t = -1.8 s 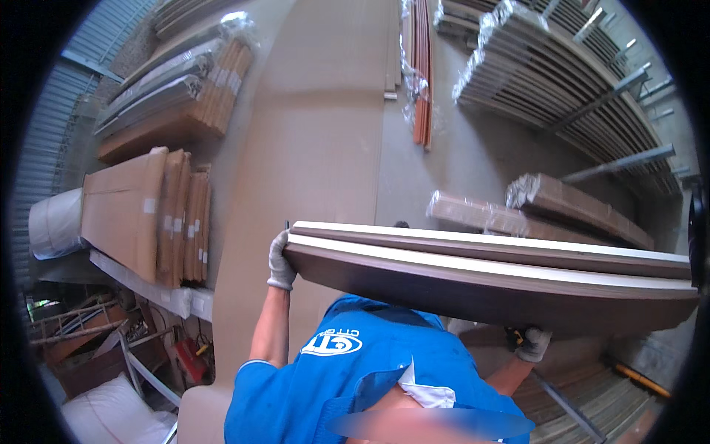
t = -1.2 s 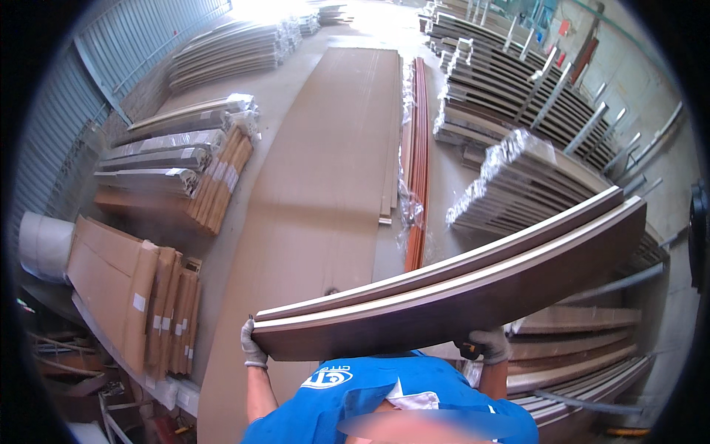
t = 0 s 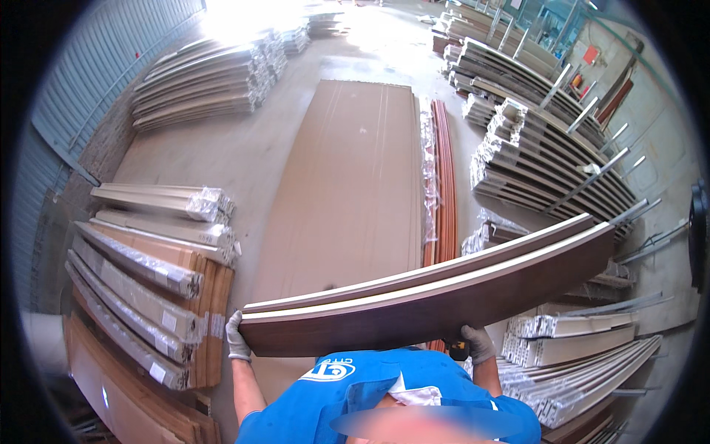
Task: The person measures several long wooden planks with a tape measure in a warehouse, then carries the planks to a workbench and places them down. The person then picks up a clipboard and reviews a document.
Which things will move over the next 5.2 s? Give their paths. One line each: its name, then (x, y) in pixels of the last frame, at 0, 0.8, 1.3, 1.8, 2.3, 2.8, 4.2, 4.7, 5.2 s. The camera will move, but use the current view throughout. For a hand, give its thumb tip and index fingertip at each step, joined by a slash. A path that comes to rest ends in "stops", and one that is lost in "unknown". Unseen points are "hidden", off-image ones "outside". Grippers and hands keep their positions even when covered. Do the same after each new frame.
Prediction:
dark brown wooden plank: (438, 305) (417, 81) (401, 33) (396, 13) (388, 3) outside outside outside outside
dark brown wooden plank with black seal strip: (433, 275) (417, 96) (403, 45) (399, 23) (389, 11) (390, 4) outside outside outside
black and yellow tape measure: (458, 350) (438, 126) (418, 56) (410, 32) (395, 14) (393, 8) outside outside outside
left hand: (235, 311)/(245, 311) (293, 99)/(298, 104) (311, 57)/(314, 62) (332, 24)/(335, 27) (332, 15)/(335, 19) (343, 3)/(345, 5) outside outside outside
right hand: (462, 332)/(454, 312) (438, 115)/(435, 118) (417, 50)/(416, 55) (411, 29)/(411, 32) (395, 11)/(395, 15) (394, 6)/(395, 9) outside outside outside

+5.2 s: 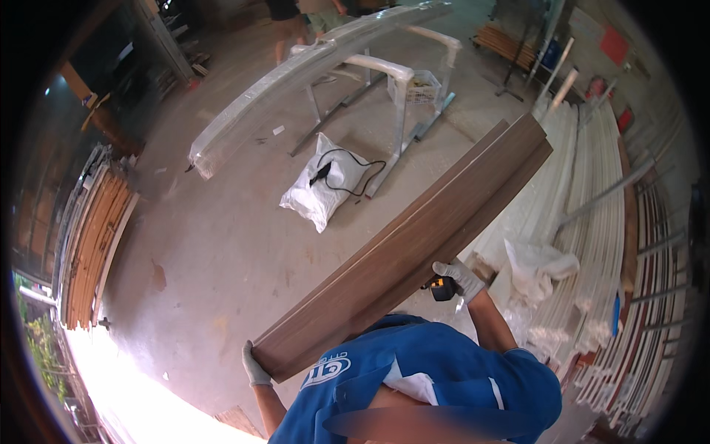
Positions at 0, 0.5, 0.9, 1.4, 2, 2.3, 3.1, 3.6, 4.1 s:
dark brown wooden plank: (408, 249) (390, 130) (402, 76) (397, 62) (385, 52) stops
dark brown wooden plank with black seal strip: (394, 224) (393, 109) (391, 63) hidden hidden hidden hidden hidden hidden
black and yellow tape measure: (442, 289) (421, 137) (428, 77) (424, 58) (412, 52) (413, 53) (372, 83) (340, 93) (376, 76)
left hand: (247, 341)/(258, 341) (257, 201)/(265, 207) (303, 128)/(311, 133) (324, 94)/(329, 102) (322, 69)/(322, 82) (325, 71)/(325, 84) (364, 87)/(360, 91) (346, 96)/(344, 99) (372, 75)/(372, 85)
right hand: (436, 265)/(425, 256) (414, 113)/(411, 121) (421, 62)/(418, 71) (416, 47)/(413, 54) (406, 41)/(404, 47) (409, 42)/(406, 49) (363, 72)/(362, 77) (342, 91)/(334, 92) (384, 77)/(375, 70)

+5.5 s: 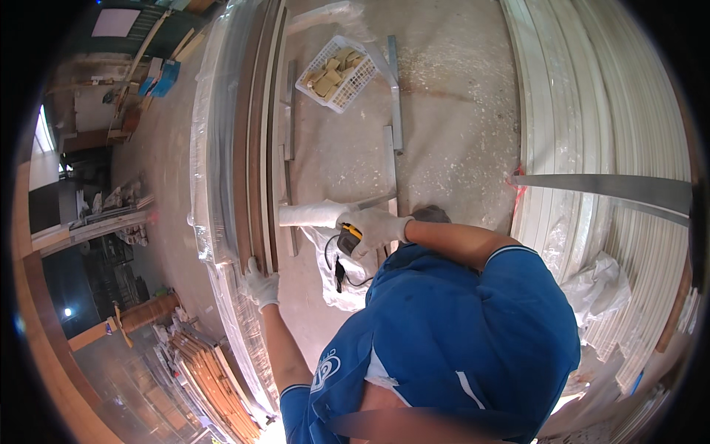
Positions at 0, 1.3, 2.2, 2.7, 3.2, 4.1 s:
dark brown wooden plank: (261, 128) (262, 160) (262, 138) (262, 153) (287, 157) (337, 128)
black and yellow tape measure: (351, 239) (356, 242) (344, 240) (350, 219) (336, 134) (350, 92)
left hand: (273, 274)/(254, 258) (262, 270)/(251, 272) (256, 262)/(264, 261) (256, 261)/(264, 264) (276, 275)/(280, 264) (297, 280)/(305, 274)
right hand: (358, 257)/(343, 227) (363, 259)/(344, 229) (350, 260)/(337, 230) (351, 212)/(338, 202) (313, 116)/(315, 121) (324, 84)/(329, 87)

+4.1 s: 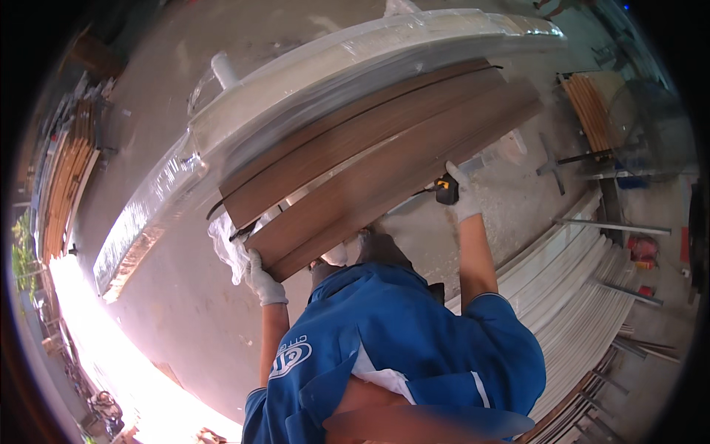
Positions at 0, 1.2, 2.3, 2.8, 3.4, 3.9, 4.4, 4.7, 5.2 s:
dark brown wooden plank: (399, 178) (394, 175) (394, 175) (394, 175) (394, 175) (394, 175) (394, 175) (394, 173) (382, 143)
dark brown wooden plank with black seal strip: (349, 128) (358, 113) (359, 169) (361, 171) (403, 152) (397, 147) (392, 148) (401, 147) (379, 119)
black and yellow tape measure: (446, 190) (430, 138) (459, 169) (464, 168) (426, 144) (421, 142) (465, 182) (440, 177) (429, 147)
left hand: (249, 245)/(255, 243) (202, 186)/(211, 188) (245, 208)/(249, 217) (250, 214)/(256, 232) (235, 218)/(242, 221) (234, 217)/(240, 227) (231, 222)/(248, 217) (231, 220)/(244, 213) (220, 190)/(233, 183)
right hand: (446, 163)/(441, 164) (436, 107)/(425, 113) (457, 141)/(454, 143) (456, 143)/(455, 148) (404, 140)/(408, 109) (403, 140)/(405, 114) (470, 149)/(467, 147) (450, 149)/(440, 149) (437, 118)/(430, 118)

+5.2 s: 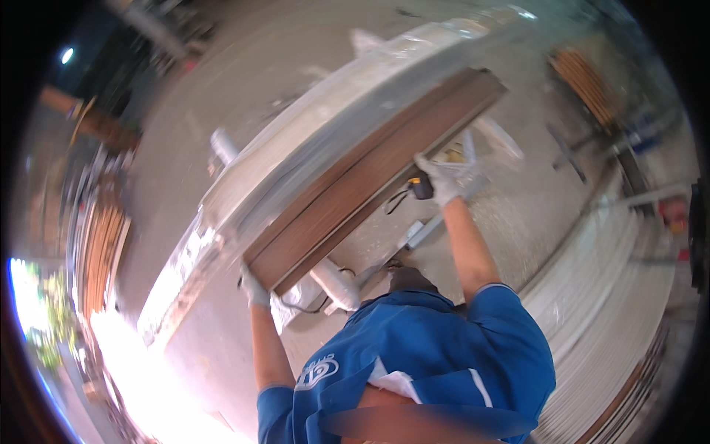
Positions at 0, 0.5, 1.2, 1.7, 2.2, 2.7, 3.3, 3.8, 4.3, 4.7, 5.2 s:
dark brown wooden plank: (379, 191) (365, 201) (361, 202) (342, 217) (342, 217) (342, 217) hidden hidden hidden hidden hidden
dark brown wooden plank with black seal strip: (364, 172) (336, 190) (333, 195) (328, 193) (328, 193) (328, 193) hidden hidden hidden hidden hidden
black and yellow tape measure: (420, 185) (434, 174) (430, 179) (370, 264) (264, 388) (224, 389) (184, 385) (144, 360) (117, 321) (116, 307) (103, 283)
left hand: (241, 258)/(253, 251) (239, 262)/(260, 252) (263, 271)/(265, 263) (290, 315)/(282, 305) (268, 394)/(263, 388) (224, 394)/(225, 386) (183, 393)/(185, 387) (145, 374)/(149, 367) (176, 377)/(182, 379) (146, 358)/(150, 359) (119, 321)/(122, 322)
right hand: (419, 155)/(416, 156) (422, 145)/(417, 152) (417, 153)/(415, 161) (354, 236)/(355, 247) (243, 381)/(252, 378) (218, 392)/(217, 381) (187, 392)/(185, 382) (141, 361)/(144, 359) (114, 322)/(117, 319) (112, 302)/(115, 305) (101, 279)/(102, 281)

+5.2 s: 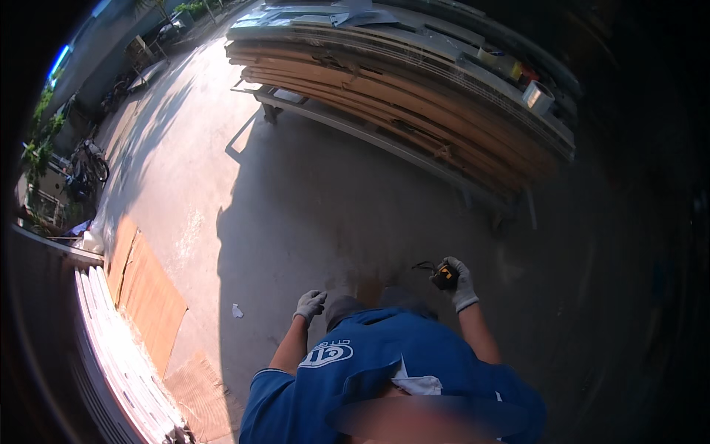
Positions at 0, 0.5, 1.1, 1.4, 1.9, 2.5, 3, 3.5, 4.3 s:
black and yellow tape measure: (446, 275) (405, 151) (395, 71) (363, 37) (336, 29) (376, 26) (398, 15) (398, 10) (396, 8)
blue clipboard with papers: (366, 18) (366, 18) (366, 18) (356, 21) (337, 26) (357, 37) (369, 40) stops
left hand: (324, 291)/(324, 294) (275, 191)/(276, 200) (334, 32)/(322, 39) (343, 32)/(334, 36) (320, 33)/(323, 42) (326, 27)/(329, 35) (328, 21)/(334, 28) stops
right hand: (453, 258)/(447, 259) (408, 137)/(403, 139) (394, 62)/(388, 65) (361, 32)/(358, 36) (341, 18)/(346, 30) (375, 23)/(390, 25) (396, 13)/(408, 23) (403, 5)/(411, 16) (402, 6)/(407, 14)

